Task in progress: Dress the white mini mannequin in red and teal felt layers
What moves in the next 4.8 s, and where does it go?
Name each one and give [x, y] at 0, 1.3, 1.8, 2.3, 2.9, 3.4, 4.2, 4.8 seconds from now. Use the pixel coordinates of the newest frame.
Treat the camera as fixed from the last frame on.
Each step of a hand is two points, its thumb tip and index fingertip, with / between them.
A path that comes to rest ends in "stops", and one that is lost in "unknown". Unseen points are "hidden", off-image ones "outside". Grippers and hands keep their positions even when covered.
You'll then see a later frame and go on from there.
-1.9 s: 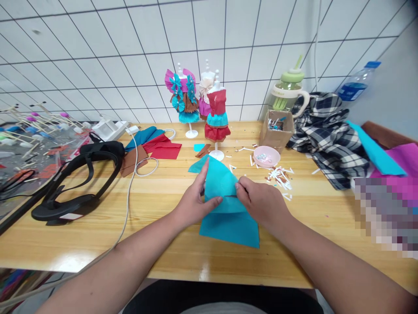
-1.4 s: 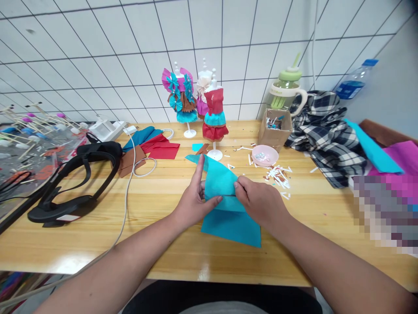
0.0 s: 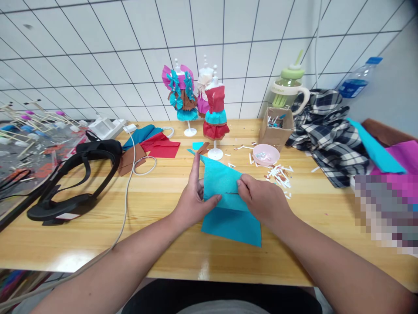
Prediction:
right hand: [240, 182]/[244, 189] [240, 183]/[244, 190] [237, 183]/[241, 192] stops

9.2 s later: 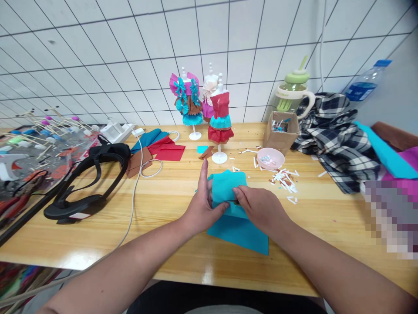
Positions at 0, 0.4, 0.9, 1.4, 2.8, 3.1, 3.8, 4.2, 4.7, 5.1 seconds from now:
large teal felt sheet: [228, 193] [228, 192] [228, 193] [227, 192] [227, 190] [227, 187] [230, 187] [228, 197] [207, 217] [220, 216]
small teal felt rectangle: hidden hidden hidden hidden hidden hidden hidden [225, 238] [179, 171] [171, 171]
black thread snips: [234, 201] [234, 201] [233, 201] [232, 202] [229, 203] [228, 203] [247, 193] [250, 196] [244, 185] [254, 180]
right hand: [236, 190]/[240, 201] [236, 191]/[241, 201] [234, 191]/[240, 202] [234, 191]/[239, 202] [230, 192]/[235, 202] [229, 192]/[234, 203] [246, 183]/[247, 199] [246, 202]/[243, 196] [233, 188]/[226, 191] [246, 170]/[239, 177]

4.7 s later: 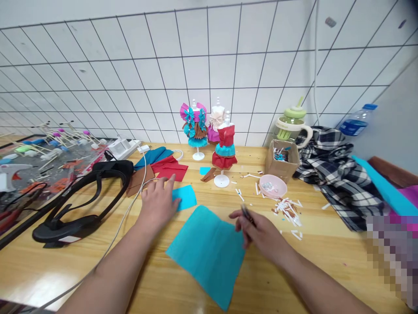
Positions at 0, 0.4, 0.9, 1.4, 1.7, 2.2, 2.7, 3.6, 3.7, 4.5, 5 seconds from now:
large teal felt sheet: [209, 251] [222, 251] [218, 234] [224, 228] [223, 220] [216, 215] [220, 217] [225, 223] [224, 223] [227, 229] [225, 234]
small teal felt rectangle: [184, 198] [174, 202] stops
black thread snips: [249, 217] [261, 212] [242, 242] [253, 226] [250, 221] [249, 213] [251, 212] [257, 211] stops
left hand: [179, 195]/[177, 179] [215, 256]/[227, 228] [212, 236]/[217, 213] [214, 247]/[222, 224] [213, 229]/[218, 205] [204, 210]/[204, 189] [215, 229]/[217, 226] [215, 226]/[219, 219] [215, 222]/[220, 211] [223, 235]/[224, 215] [223, 238]/[225, 224]
right hand: [237, 219]/[229, 220] [251, 200]/[243, 206] [237, 255]/[231, 244] [241, 234]/[238, 230] [239, 230]/[236, 210] [243, 217]/[240, 203] [239, 225]/[236, 212] [237, 227]/[233, 226] [236, 224]/[232, 217] [236, 221]/[234, 218] [235, 231]/[232, 232]

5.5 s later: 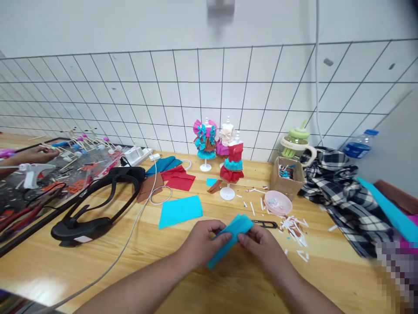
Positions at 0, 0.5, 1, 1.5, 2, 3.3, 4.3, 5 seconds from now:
large teal felt sheet: [230, 239] [231, 266] [235, 267] [230, 261] [232, 263] [222, 260] [209, 243] [211, 247]
black thread snips: [264, 224] [264, 224] [264, 224] [264, 224] [264, 224] [264, 224] [249, 238] [237, 241]
left hand: [230, 235]/[229, 241] [233, 242]/[233, 242] [237, 241]/[233, 238] [237, 236]/[231, 237] [239, 241]/[236, 235] [240, 260]/[239, 266] [228, 236]/[224, 237] [231, 241]/[229, 244]
right hand: [238, 234]/[234, 234] [238, 245]/[239, 250] [238, 242]/[238, 240] [237, 239]/[237, 239] [241, 233]/[242, 233] [245, 239]/[240, 231] [250, 246]/[241, 244] [237, 248]/[237, 260]

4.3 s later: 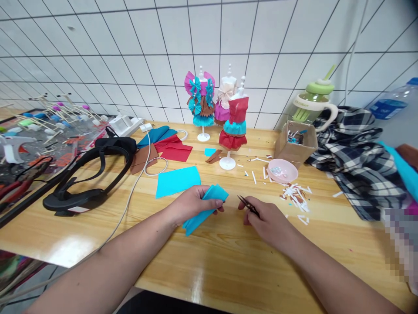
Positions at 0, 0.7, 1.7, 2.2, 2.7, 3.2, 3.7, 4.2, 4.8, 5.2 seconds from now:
large teal felt sheet: [205, 211] [207, 214] [209, 216] [209, 216] [208, 216] [209, 218] [209, 217] [209, 218] stops
black thread snips: [249, 206] [235, 209] stops
left hand: [226, 204]/[221, 205] [229, 208]/[226, 211] [229, 210]/[228, 210] [229, 209]/[228, 210] [229, 208]/[228, 210] [231, 211]/[230, 212] [231, 209]/[228, 211] [231, 209]/[228, 211] [233, 213]/[227, 215] [233, 213]/[229, 214]
right hand: [248, 212]/[239, 210] [235, 215]/[234, 225] [235, 214]/[232, 222] [234, 214]/[231, 221] [234, 212]/[234, 223] [234, 212]/[229, 220] [233, 213]/[237, 226] [234, 214]/[239, 228] [233, 213]/[234, 226] [233, 214]/[233, 224]

